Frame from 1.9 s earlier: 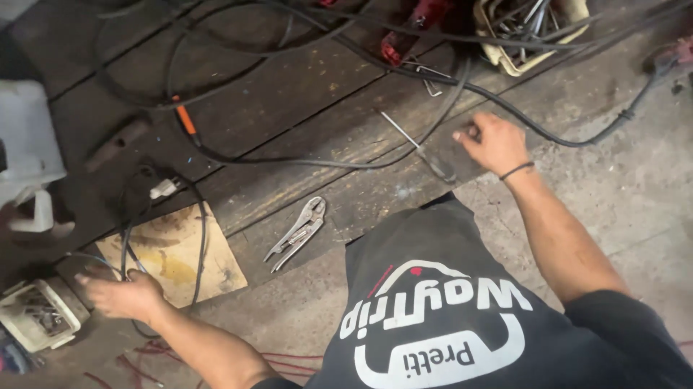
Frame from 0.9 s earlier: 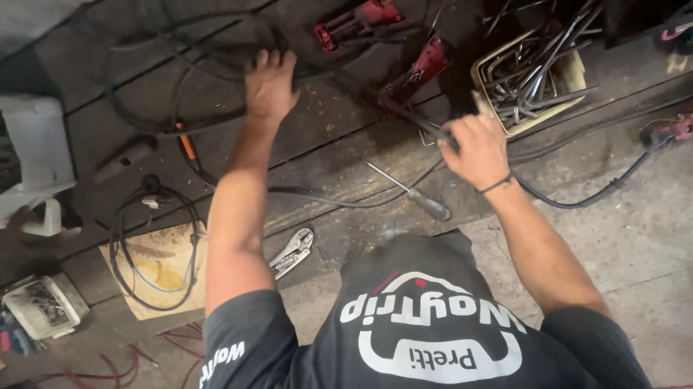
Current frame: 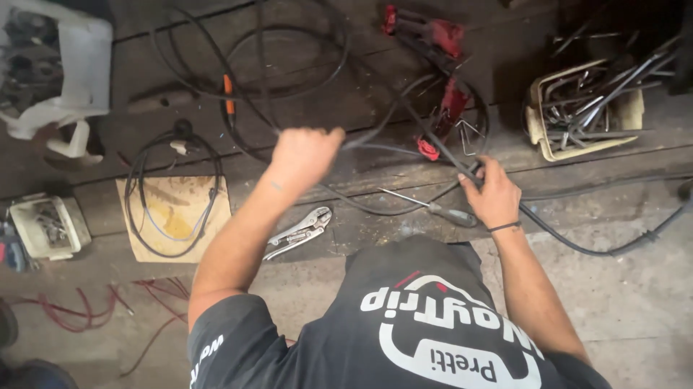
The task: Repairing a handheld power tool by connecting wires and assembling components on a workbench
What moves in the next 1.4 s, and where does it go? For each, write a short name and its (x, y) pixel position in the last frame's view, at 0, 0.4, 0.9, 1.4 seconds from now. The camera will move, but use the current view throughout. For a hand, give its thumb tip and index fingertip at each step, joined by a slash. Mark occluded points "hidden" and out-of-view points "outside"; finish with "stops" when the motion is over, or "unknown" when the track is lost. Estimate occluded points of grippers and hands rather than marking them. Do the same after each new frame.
long black power cord with white plug: (401, 149) (386, 219) (361, 194) (374, 150)
left hand: (332, 147)/(337, 139) (374, 236)/(377, 225) (329, 179)/(321, 174) outside
right hand: (462, 179)/(478, 158) (467, 174)/(479, 156) (464, 190)/(468, 181) (448, 230)/(445, 223)

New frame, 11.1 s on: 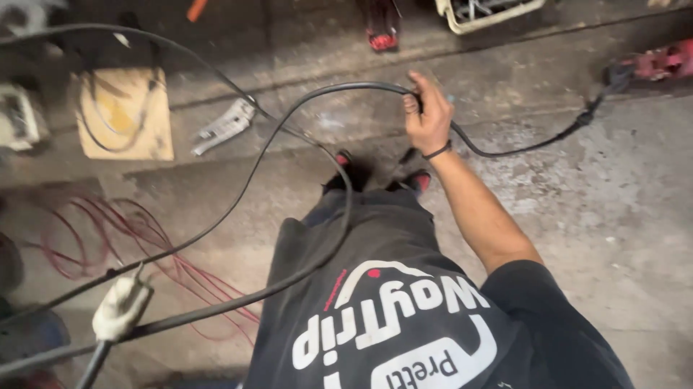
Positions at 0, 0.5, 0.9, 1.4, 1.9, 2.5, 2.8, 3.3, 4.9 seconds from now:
long black power cord with white plug: (325, 91) (394, 211) (443, 300) outside outside outside outside outside outside
right hand: (408, 97)/(408, 78) (484, 196)/(482, 188) (471, 287)/(476, 274) (532, 348)/(493, 325) outside outside outside outside unknown

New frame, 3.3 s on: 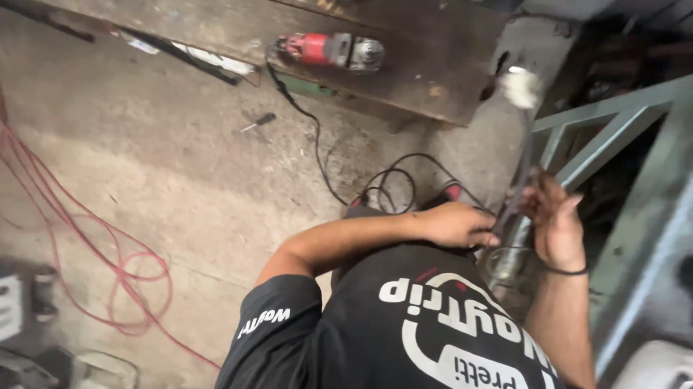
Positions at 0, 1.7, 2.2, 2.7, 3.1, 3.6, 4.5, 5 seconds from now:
long black power cord with white plug: (395, 184) (552, 133) (510, 130) (413, 186) (360, 175) (373, 139) (286, 91) (243, 44)
left hand: (493, 244)/(481, 236) (469, 191)/(465, 185) (467, 184)/(457, 173) (382, 216)/(374, 211) (304, 208)/(303, 201) (298, 193)/(303, 188) (303, 114)/(298, 113) (255, 81)/(256, 88)

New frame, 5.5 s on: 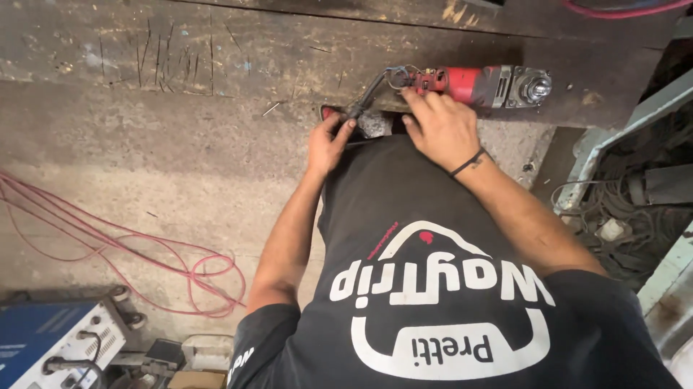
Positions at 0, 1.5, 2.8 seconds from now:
right hand: (406, 121)/(405, 94) (401, 120)/(406, 86) (395, 130)/(402, 89)

